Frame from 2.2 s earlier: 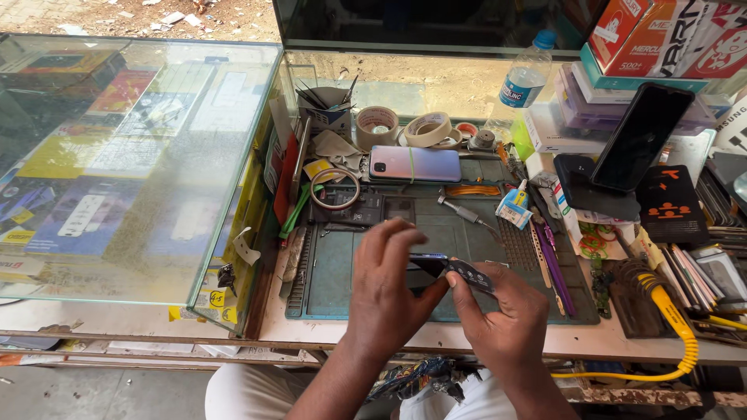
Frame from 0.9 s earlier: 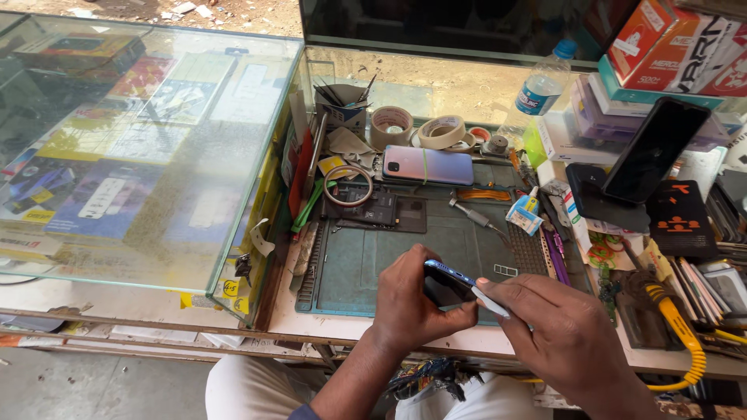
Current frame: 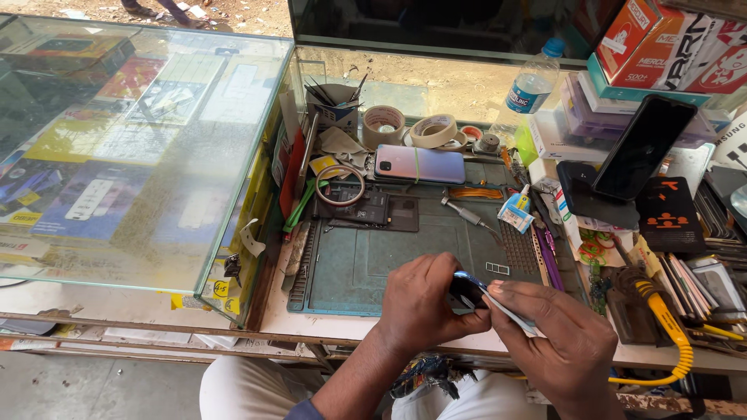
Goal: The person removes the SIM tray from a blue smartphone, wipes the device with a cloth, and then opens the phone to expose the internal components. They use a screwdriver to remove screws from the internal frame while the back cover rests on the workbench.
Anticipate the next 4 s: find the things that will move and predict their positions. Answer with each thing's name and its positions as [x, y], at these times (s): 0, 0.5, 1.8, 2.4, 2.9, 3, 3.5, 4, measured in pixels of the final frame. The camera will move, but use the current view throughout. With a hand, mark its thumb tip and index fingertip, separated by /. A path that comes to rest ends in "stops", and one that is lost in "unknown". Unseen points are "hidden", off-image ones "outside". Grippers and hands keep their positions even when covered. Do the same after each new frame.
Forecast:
blue smartphone: [465, 289] [466, 288] [465, 295] [469, 293] [451, 284] [456, 286] [432, 282] [416, 282]
flat metal pry tool: [512, 314] [489, 313] [540, 307] [536, 297] [506, 284] [505, 284] [476, 293] [431, 294]
left hand: [488, 308]/[451, 282] [491, 309]/[458, 283] [496, 317]/[487, 290] [496, 308]/[498, 287] [462, 297]/[465, 275] [450, 303]/[452, 273] [444, 294]/[411, 275] [422, 287]/[417, 273]
right hand: [493, 305]/[499, 286] [500, 307]/[492, 287] [530, 305]/[530, 283] [541, 300]/[529, 280] [492, 289]/[494, 281] [489, 289]/[492, 281] [495, 293]/[481, 275] [457, 287]/[437, 273]

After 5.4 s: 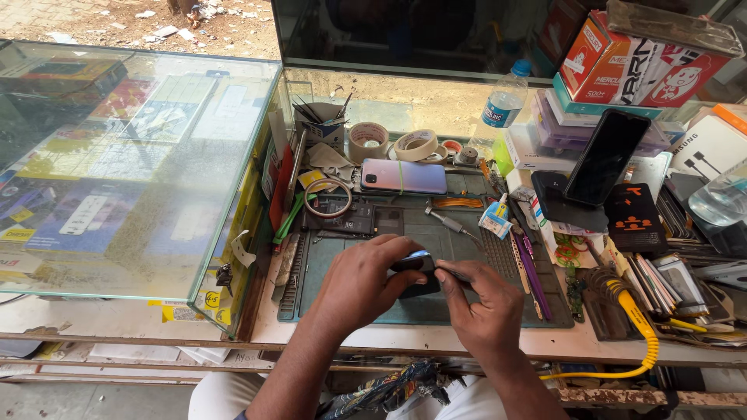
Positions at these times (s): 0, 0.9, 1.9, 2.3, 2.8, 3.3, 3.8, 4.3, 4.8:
blue smartphone: [414, 272] [406, 273] [405, 272] [408, 275] [429, 277] [439, 276] [449, 278] [452, 278] [374, 266]
flat metal pry tool: [451, 275] [444, 270] [445, 285] [431, 289] [450, 288] [451, 273] [468, 272] [475, 261] [526, 255]
left hand: [420, 277]/[414, 256] [422, 284]/[408, 263] [425, 277]/[413, 256] [427, 278]/[418, 265] [460, 287]/[436, 242] [444, 297]/[436, 255] [448, 297]/[450, 258] [450, 299]/[453, 255] [377, 253]/[364, 222]
right hand: [439, 276]/[441, 264] [432, 273]/[437, 263] [427, 274]/[434, 268] [441, 279]/[435, 266] [467, 288]/[456, 271] [462, 283]/[455, 263] [480, 281]/[477, 266] [479, 270]/[483, 254] [528, 264]/[538, 242]

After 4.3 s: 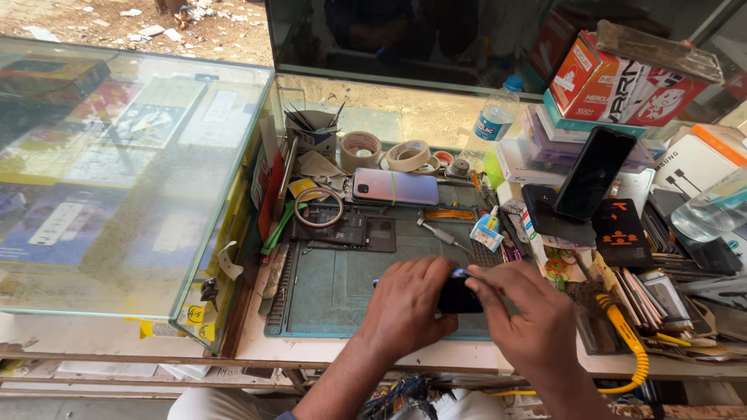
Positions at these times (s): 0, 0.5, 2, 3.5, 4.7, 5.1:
blue smartphone: [451, 293] [371, 279] [354, 285] stops
light blue phone back cover: hidden [368, 274] [363, 275] [438, 283] [427, 294] [446, 286]
flat metal pry tool: [474, 276] [521, 269] [532, 271] stops
left hand: [448, 314]/[452, 269] [374, 266]/[361, 234] [335, 257]/[344, 221] [311, 252]/[342, 217] [310, 257]/[333, 220] [308, 257]/[333, 220]
right hand: [479, 285]/[482, 270] [523, 278]/[533, 256] [381, 317]/[380, 288] [476, 285]/[459, 289] [449, 297]/[457, 283] [452, 311]/[466, 267]

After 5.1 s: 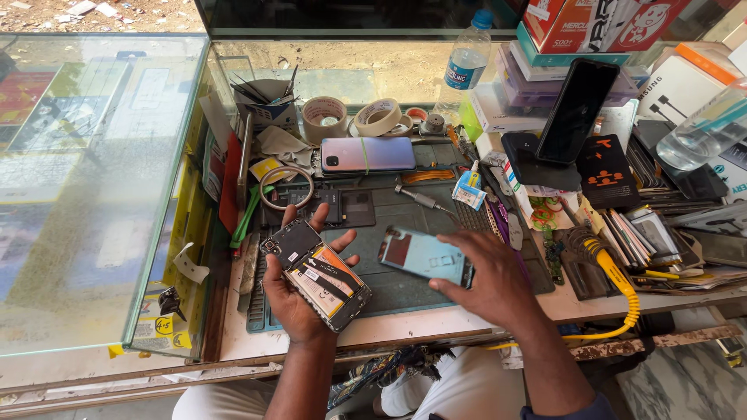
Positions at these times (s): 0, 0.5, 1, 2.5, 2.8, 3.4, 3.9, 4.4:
blue smartphone: [316, 274] [310, 274] [303, 275] [247, 317] [254, 320] [362, 274] stops
light blue phone back cover: [426, 258] [448, 233] stops
gray precision screwdriver: [421, 199] [421, 199] [416, 184] [433, 252] [432, 259] [426, 281] [412, 277] [407, 286]
left hand: [266, 253]/[291, 206] [263, 254]/[285, 207] [255, 258]/[272, 211] [181, 330]/[212, 264] [195, 321]/[227, 262] [341, 251]/[321, 217] [337, 298]/[312, 265] [265, 300]/[253, 287]
right hand: [434, 285]/[443, 236] [442, 262]/[468, 224] [418, 200]/[423, 180] [417, 242]/[428, 249] [416, 248]/[426, 253] [395, 311]/[400, 246] [386, 303]/[388, 236] [384, 306]/[390, 230]

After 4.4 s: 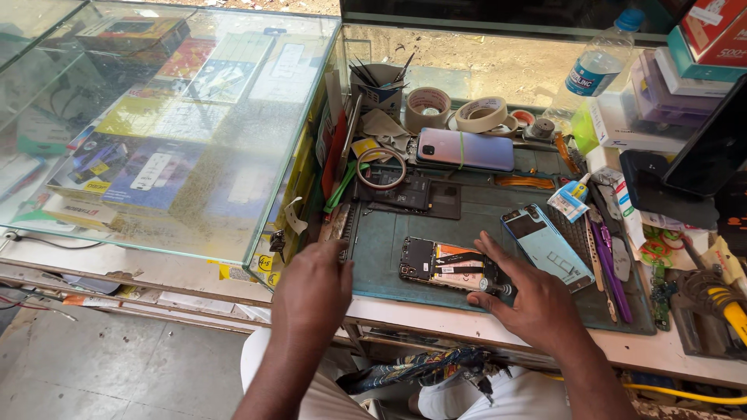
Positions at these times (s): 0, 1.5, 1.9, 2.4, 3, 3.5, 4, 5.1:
gray precision screwdriver: [496, 287] [359, 235] [371, 232] [347, 243] [331, 255] [378, 202] [479, 222] [482, 234]
flat tape-wrapped stick: [335, 226] [367, 322] [364, 323] [364, 325] [362, 324] [372, 293] [397, 254] [397, 254]
left hand: [354, 268]/[345, 254] [360, 361]/[348, 376] [360, 359]/[352, 371] [361, 359]/[353, 371] [351, 357]/[347, 368] [364, 314]/[358, 325] [339, 261]/[336, 256] [453, 243]/[443, 247]
right hand: [465, 302]/[485, 228] [353, 247]/[363, 234] [364, 243]/[368, 231] [356, 250]/[345, 235] [352, 244]/[355, 247] [371, 216]/[377, 209] [458, 229]/[466, 229] [461, 242]/[457, 242]

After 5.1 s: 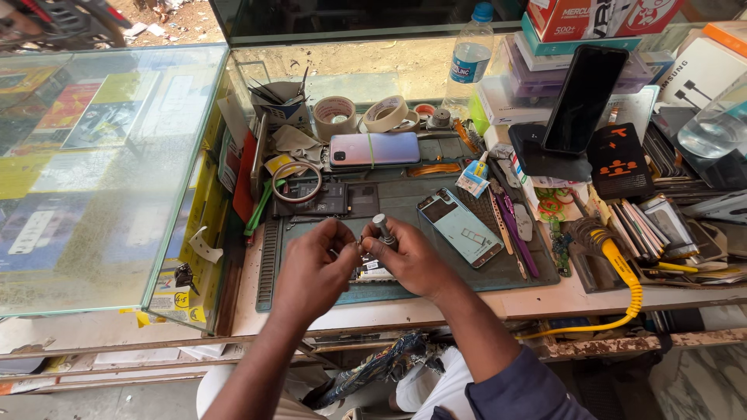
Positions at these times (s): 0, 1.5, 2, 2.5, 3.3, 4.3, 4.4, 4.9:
gray precision screwdriver: [384, 231] [451, 187] [442, 230] [442, 246] [434, 249] [430, 249] stops
left hand: [353, 245]/[347, 251] [337, 273]/[340, 265] [352, 284]/[335, 239] [353, 281]/[333, 234] stops
right hand: [365, 243]/[364, 243] [433, 196]/[433, 193] [424, 251]/[430, 226] [428, 262]/[438, 242] [419, 267]/[437, 222] [417, 263]/[428, 227] stops

